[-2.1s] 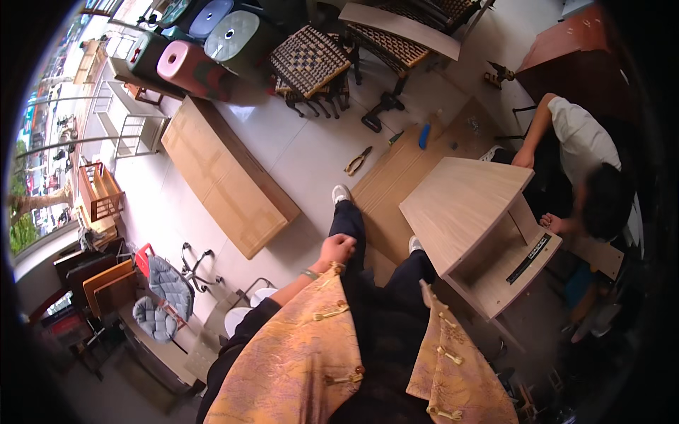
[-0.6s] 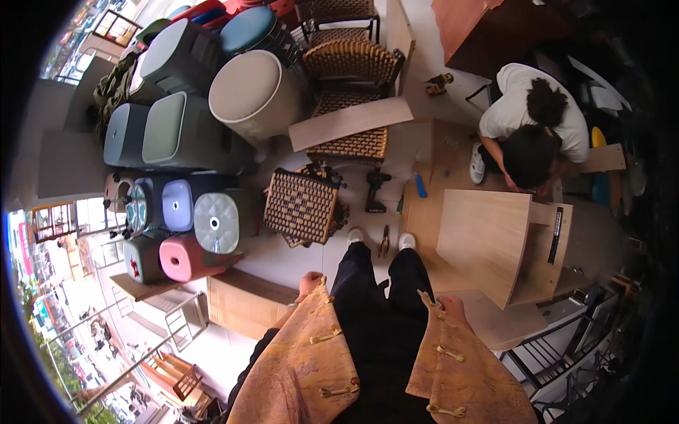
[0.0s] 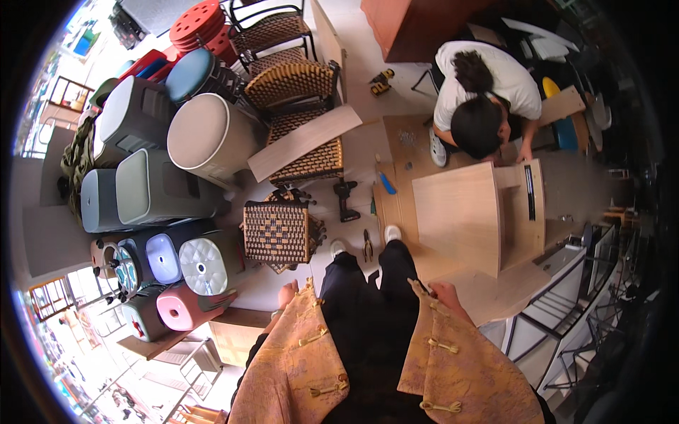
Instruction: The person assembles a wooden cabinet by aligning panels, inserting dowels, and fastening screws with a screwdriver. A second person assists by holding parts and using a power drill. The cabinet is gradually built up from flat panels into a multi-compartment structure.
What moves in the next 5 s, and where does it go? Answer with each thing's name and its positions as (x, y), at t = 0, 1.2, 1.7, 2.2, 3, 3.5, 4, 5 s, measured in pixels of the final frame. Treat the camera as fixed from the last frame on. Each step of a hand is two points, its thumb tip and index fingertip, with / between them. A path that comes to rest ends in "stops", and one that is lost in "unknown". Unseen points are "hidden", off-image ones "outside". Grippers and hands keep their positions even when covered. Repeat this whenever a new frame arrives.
wooden side panel with black drawer rail: (329, 48) (329, 48) (329, 48) (329, 48) (329, 48) (339, 47) (371, 50) (390, 187)
left hand: (293, 281)/(295, 290) (355, 238)/(346, 241) (361, 246)/(355, 248) (272, 297)/(272, 301) (335, 240)/(340, 246) (341, 219)/(346, 225) (331, 208)/(336, 211) (377, 241)/(363, 216)
right hand: (432, 283)/(430, 293) (481, 226)/(475, 235) (485, 224)/(480, 235) (432, 202)/(435, 190) (325, 28)/(314, 27) (343, 32)/(345, 31) (383, 27)/(381, 25) (423, 162)/(419, 163)

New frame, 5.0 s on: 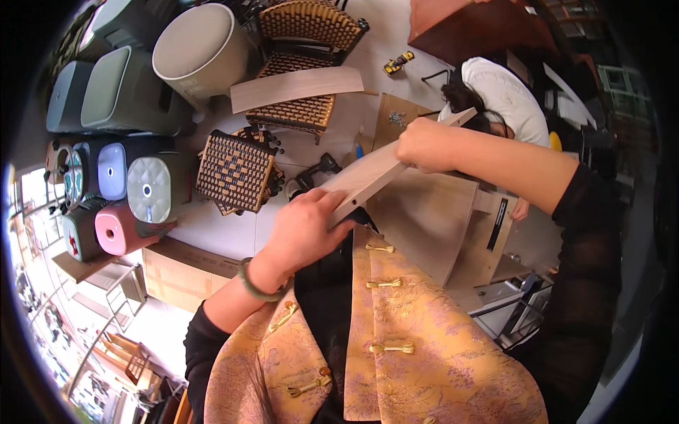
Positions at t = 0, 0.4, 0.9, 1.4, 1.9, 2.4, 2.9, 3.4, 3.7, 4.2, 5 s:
wooden side panel with black drawer rail: (377, 170) (345, 229) (366, 269) (378, 340) (416, 346) (461, 324) (487, 303) (502, 288) (507, 281) (514, 263) (517, 254)
left hand: (349, 225)/(344, 193) (309, 250)/(313, 243) (374, 272)/(389, 273) (420, 344)/(427, 344) (474, 341)/(480, 340) (424, 280)/(435, 272) (417, 272)/(421, 265) (505, 276)/(506, 275) (521, 284)/(524, 280) (530, 290)/(534, 283) (522, 272)/(523, 267)
right hand: (423, 160)/(418, 159) (405, 247)/(399, 243) (392, 324)/(393, 320) (385, 377)/(385, 376) (424, 370)/(422, 371) (476, 348)/(475, 347) (504, 319)/(501, 321) (520, 304)/(518, 304) (525, 293)/(522, 294) (530, 272)/(527, 274) (531, 258)/(529, 260)

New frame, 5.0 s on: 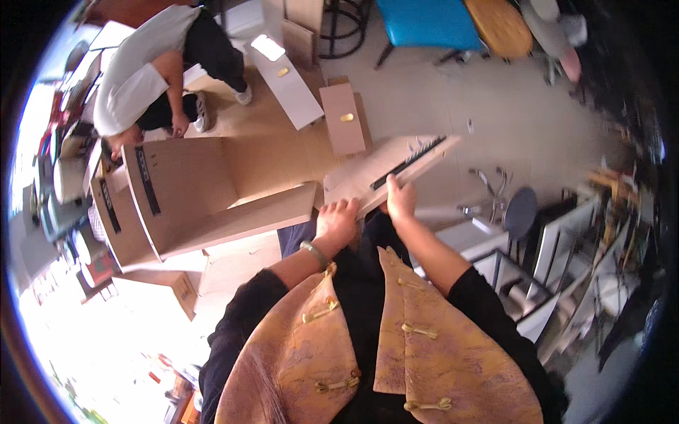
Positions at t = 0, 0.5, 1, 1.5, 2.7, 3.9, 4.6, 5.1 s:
wooden side panel with black drawer rail: (380, 173) (373, 176) (374, 166) (377, 171) (376, 161) (366, 176) (351, 151) (347, 145)
small pink drawer with gold handle: (344, 119) (344, 119) (344, 119) (345, 127) (381, 77) (373, 61) stops
left hand: (350, 216)/(354, 204) (355, 224)/(356, 212) (349, 225)/(341, 207) (352, 228)/(341, 224) (345, 219)/(335, 216) (349, 225)/(345, 215) (363, 216)/(355, 207) (363, 219)/(354, 211)
right hand: (389, 172)/(401, 179) (419, 130)/(417, 136) (348, 101)/(357, 107) (357, 104)/(354, 112) (383, 56)/(388, 65) (426, 131)/(430, 141) (384, 91)/(388, 98) (306, 97)/(318, 97)

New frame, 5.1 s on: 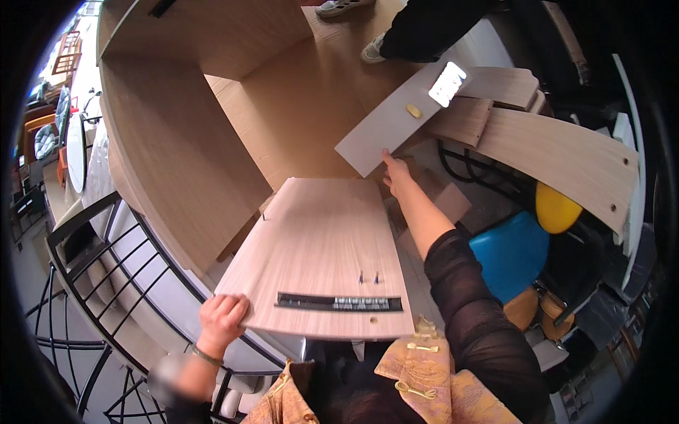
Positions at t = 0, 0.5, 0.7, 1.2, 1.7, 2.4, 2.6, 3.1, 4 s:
wooden side panel with black drawer rail: (324, 254) (320, 251) (320, 248) (315, 244) (311, 250) (310, 265) (302, 279) (306, 272) (316, 240)
long white drawer with gold handle and phone: (402, 117) (402, 118) (402, 113) (389, 96) (384, 87) (363, 108) stops
left hand: (242, 312)/(246, 302) (239, 330)/(240, 303) (240, 319)/(241, 301) (238, 306)/(238, 297) (240, 308)/(242, 299) (248, 300)/(245, 294) (230, 296)/(216, 285) (228, 280)/(231, 260) (242, 269)/(248, 266)
right hand: (384, 149)/(389, 159) (403, 138)/(392, 141) (402, 134)/(390, 132) (383, 110)/(371, 106) (380, 106)/(373, 112) (415, 267)/(402, 272) (416, 270)/(410, 270) (418, 275)/(417, 269) (445, 194)/(446, 203)

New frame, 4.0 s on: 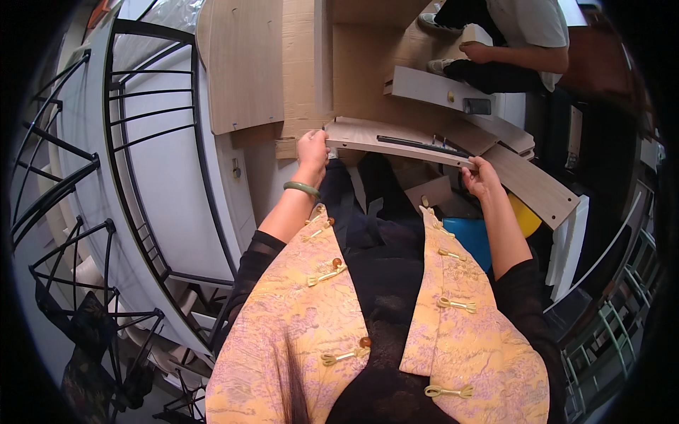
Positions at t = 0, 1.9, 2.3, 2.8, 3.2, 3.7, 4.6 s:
wooden side panel with black drawer rail: (393, 140) (404, 140) (406, 141) (405, 141) (403, 141) (402, 136) (399, 137)
left hand: (325, 133)/(326, 135) (336, 97)/(328, 102) (333, 95)/(323, 100) (332, 92)/(326, 99) (334, 93)/(326, 100) (336, 96)/(326, 103) (332, 95)/(317, 98)
right hand: (470, 155)/(467, 161) (358, 132)/(355, 142) (360, 129)/(356, 139) stops

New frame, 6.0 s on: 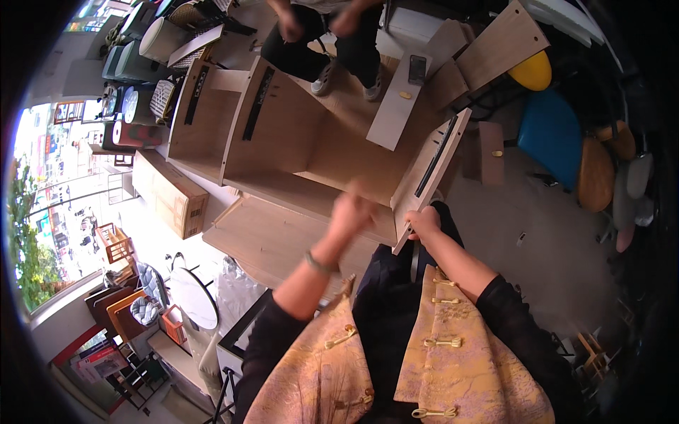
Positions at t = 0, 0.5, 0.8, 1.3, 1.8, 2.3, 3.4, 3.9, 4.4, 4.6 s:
wooden side panel with black drawer rail: (426, 175) (428, 178) (429, 172) (423, 183) (416, 179) (413, 179) (423, 173) stops
left hand: (370, 204)/(366, 196) (336, 142)/(323, 119) (398, 254)/(392, 231) (394, 252)/(384, 235) (396, 247)/(392, 241) (404, 250)/(398, 235) (396, 242)/(387, 247) (394, 241)/(388, 249) (396, 239)/(391, 247) (401, 238)/(394, 245)
right hand: (407, 214)/(411, 220) (404, 211)/(408, 221) (406, 203)/(412, 210) (447, 115)/(447, 114) (444, 108)/(442, 107) (445, 138)/(449, 136) (449, 196)/(449, 200) (491, 201)/(491, 203) (463, 192)/(462, 196) (423, 204)/(425, 208)

